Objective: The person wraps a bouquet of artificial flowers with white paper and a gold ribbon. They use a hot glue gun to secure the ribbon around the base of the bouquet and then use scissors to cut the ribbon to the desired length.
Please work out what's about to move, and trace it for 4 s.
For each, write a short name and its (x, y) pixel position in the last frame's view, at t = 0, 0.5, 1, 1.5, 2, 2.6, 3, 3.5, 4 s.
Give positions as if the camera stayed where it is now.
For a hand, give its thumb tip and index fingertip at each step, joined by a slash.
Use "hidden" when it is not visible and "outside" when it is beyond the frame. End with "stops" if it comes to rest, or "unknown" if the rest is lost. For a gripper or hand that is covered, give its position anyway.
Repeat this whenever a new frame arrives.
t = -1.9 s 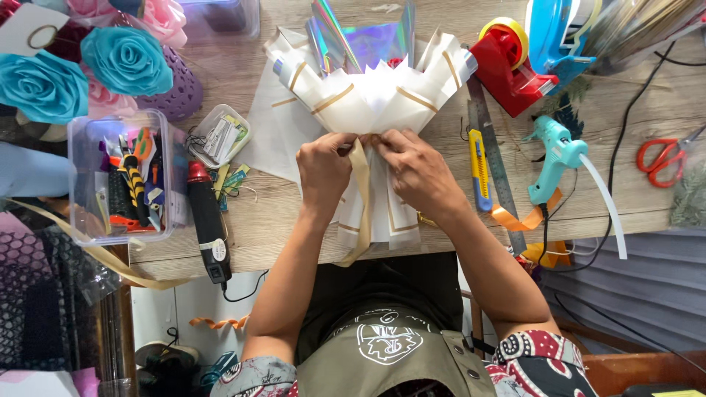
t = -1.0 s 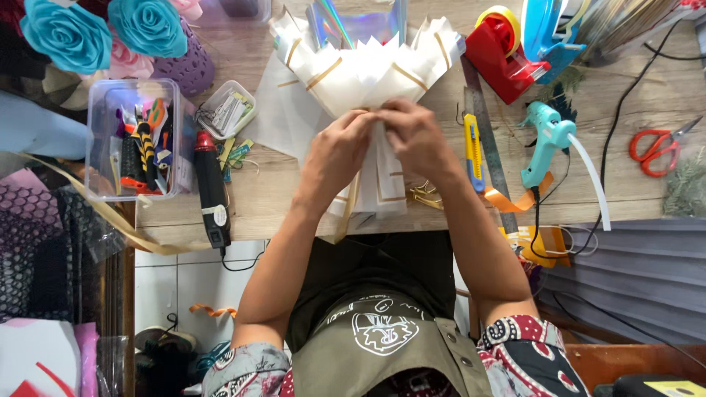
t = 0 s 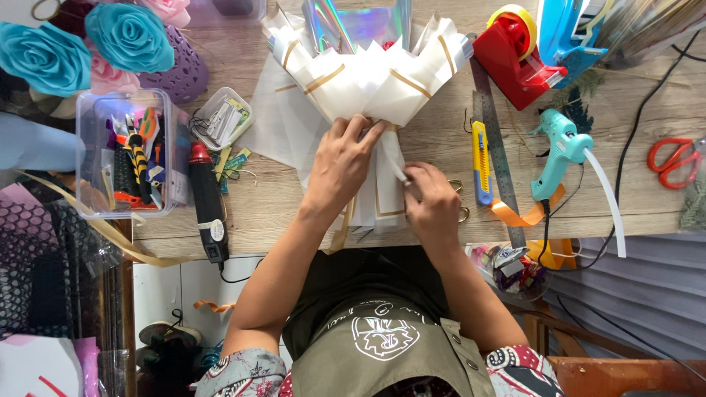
bouquet wrapped in white paper: (370, 97) (366, 89) (371, 87) (365, 84) (364, 92) (365, 94) (364, 97) (357, 96) (354, 98)
long gold ribbon: (345, 223) (339, 234) (341, 229) (349, 232) (348, 234) (349, 236) (365, 182) (367, 185) (372, 181)
left hand: (368, 141)/(383, 126) (391, 135)/(379, 127) (388, 132)/(376, 130) (371, 114)/(373, 128) (374, 122)/(377, 120) (371, 123)/(378, 116) (349, 145)/(346, 120) (332, 179)/(329, 164) (331, 194)/(333, 165)
right hand: (405, 184)/(403, 172) (425, 97)/(428, 94) (436, 101)/(469, 74) (435, 85)/(444, 82) (416, 176)/(425, 175) (432, 177)/(436, 180) (486, 151)/(494, 157) (379, 127)/(374, 126) (383, 128)/(379, 127)

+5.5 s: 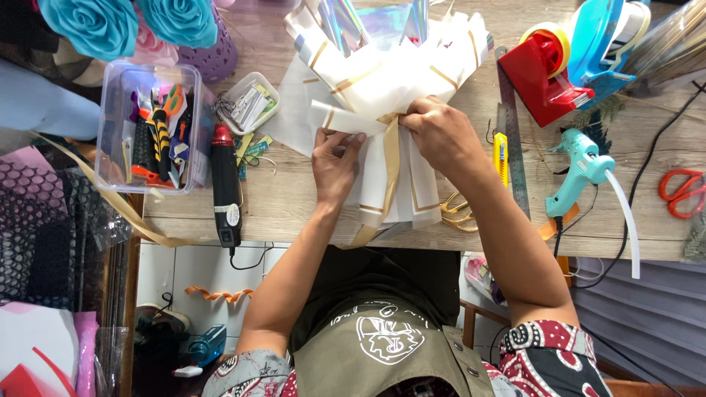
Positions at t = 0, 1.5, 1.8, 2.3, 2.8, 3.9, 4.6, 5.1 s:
bouquet wrapped in white paper: (388, 90) (387, 96) (388, 95) (394, 96) (403, 88) (398, 98) (401, 72) (406, 69)
long gold ribbon: (392, 176) (391, 180) (391, 179) (390, 178) (388, 203) (391, 183) (399, 171) (399, 167)
left hand: (364, 135)/(359, 130) (355, 194)/(357, 196) (351, 205)/(344, 202) (337, 188)/(350, 177) (404, 135)/(423, 123) (366, 135)/(365, 137) (399, 109)/(378, 117) (400, 105)/(380, 113)
right hand: (408, 130)/(406, 131) (411, 132)/(409, 131) (410, 128)/(407, 126) (420, 135)/(419, 131) (445, 188)/(467, 164) (424, 133)/(422, 130) (421, 109)/(433, 106) (424, 106)/(436, 105)

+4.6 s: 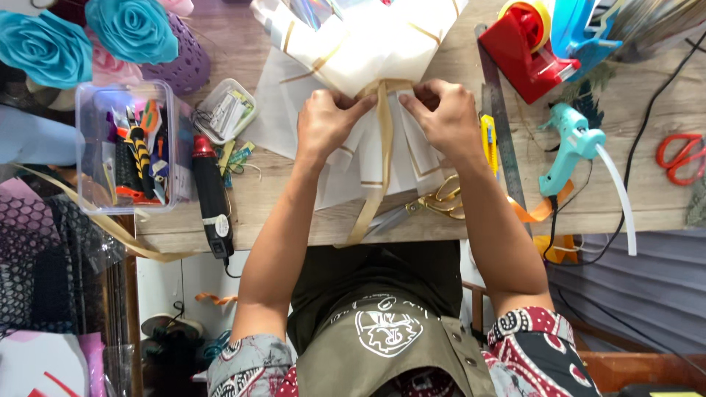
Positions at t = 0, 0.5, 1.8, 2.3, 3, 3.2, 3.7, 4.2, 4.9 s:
bouquet wrapped in white paper: (375, 64) (380, 63) (381, 48) (381, 46) (376, 49) (374, 47) (380, 50) stops
long gold ribbon: (384, 165) (383, 161) (371, 157) (373, 155) (374, 160) (387, 162) (370, 105) (370, 81) (373, 73)
gold-handled scissors: (419, 205) (419, 205) (419, 205) (419, 205) (419, 205) (419, 205) (424, 208) (456, 207) (402, 149)
left hand: (376, 102)/(358, 112) (378, 98)/(359, 108) (349, 173)/(345, 155) (352, 174)/(352, 170) (378, 207)/(352, 190) (391, 212)/(386, 206) (364, 112)/(336, 85) (372, 90)/(363, 89) (377, 81)/(366, 64)
right hand: (399, 100)/(413, 95) (403, 96)/(415, 94) (404, 94)/(397, 80) (396, 98)/(394, 90) (396, 95)/(390, 88) (406, 94)/(396, 79) (452, 218)/(449, 199) (483, 232)/(486, 218) (419, 169)/(417, 200)

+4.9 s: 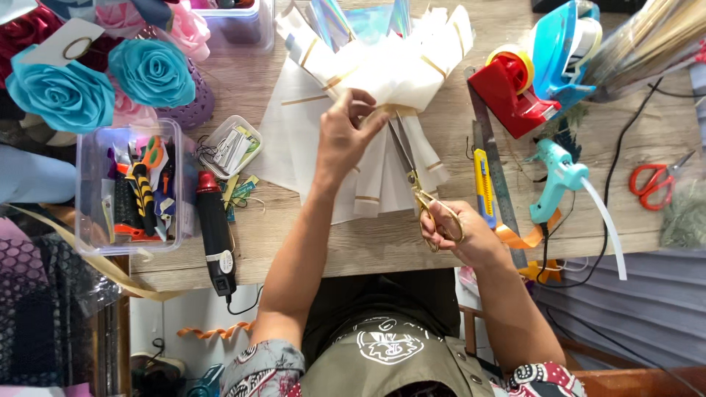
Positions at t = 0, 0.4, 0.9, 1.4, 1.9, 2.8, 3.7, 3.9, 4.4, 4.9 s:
long gold ribbon: (383, 110) (378, 111) (379, 109) (379, 110) (379, 113) (376, 112) (311, 247) (312, 225) (328, 214) (330, 213)
gold-handled scissors: (415, 182) (407, 178) (405, 173) (405, 174) (404, 174) (479, 187) (479, 191) (474, 222) stops
left hand: (387, 117)/(376, 102) (383, 111)/(370, 100) (373, 118)/(377, 116) (367, 120)/(379, 112) (368, 121)/(379, 113) (385, 125)/(386, 122) (316, 147)/(317, 140) (334, 121)/(339, 118) (370, 111)/(362, 115) (367, 117)/(357, 97)
right hand: (428, 199)/(426, 228) (421, 191)/(418, 224) (413, 187)/(415, 215) (407, 193)/(419, 219) (406, 191)/(419, 219) (459, 211)/(470, 235) (460, 197)/(465, 194) (456, 145)/(455, 143) (411, 105)/(419, 98) (424, 113)/(435, 88)

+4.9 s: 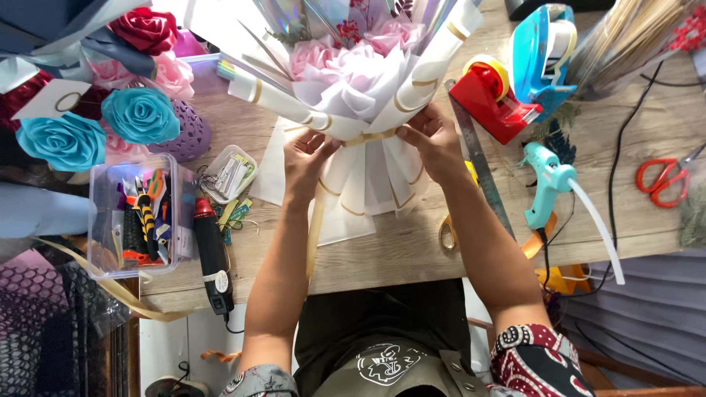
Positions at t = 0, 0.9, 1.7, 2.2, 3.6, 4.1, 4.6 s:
long gold ribbon: (314, 232) (311, 239) (305, 217) (370, 154) (386, 197) (362, 228) (347, 233)
left hand: (343, 139)/(333, 121) (335, 142)/(333, 130) (304, 131)/(310, 123) (369, 166)/(371, 159) (394, 192)/(396, 196) (379, 181)/(384, 171) (375, 177)/(372, 159)
right hand: (394, 131)/(404, 106) (399, 133)/(402, 110) (410, 109)/(406, 113) (378, 161)/(378, 146) (470, 113)/(468, 110) (393, 168)/(403, 177) (374, 170)/(389, 166)

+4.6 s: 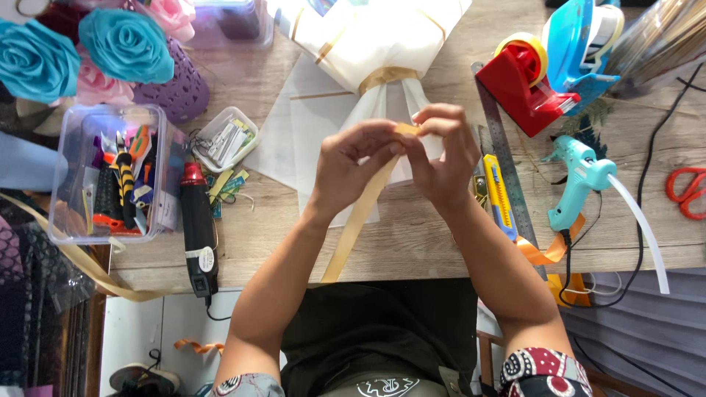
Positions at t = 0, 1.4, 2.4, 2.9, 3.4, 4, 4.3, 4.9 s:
long gold ribbon: (362, 210) (370, 213) (374, 205) (385, 215) (371, 215) (367, 176) (455, 151) (481, 149)
left hand: (399, 148)/(398, 127) (392, 138)/(384, 113) (367, 123)/(365, 106) (370, 124)/(371, 113) (368, 119)/(353, 109) (284, 91)/(281, 89) (256, 88)/(253, 83) (347, 109)/(332, 98)
right hand: (405, 134)/(420, 134) (391, 137)/(396, 138) (401, 134)/(408, 132) (398, 146)/(402, 136) (370, 156)/(385, 137) (384, 226)/(400, 228) (569, 197)/(567, 174) (357, 148)/(356, 105)

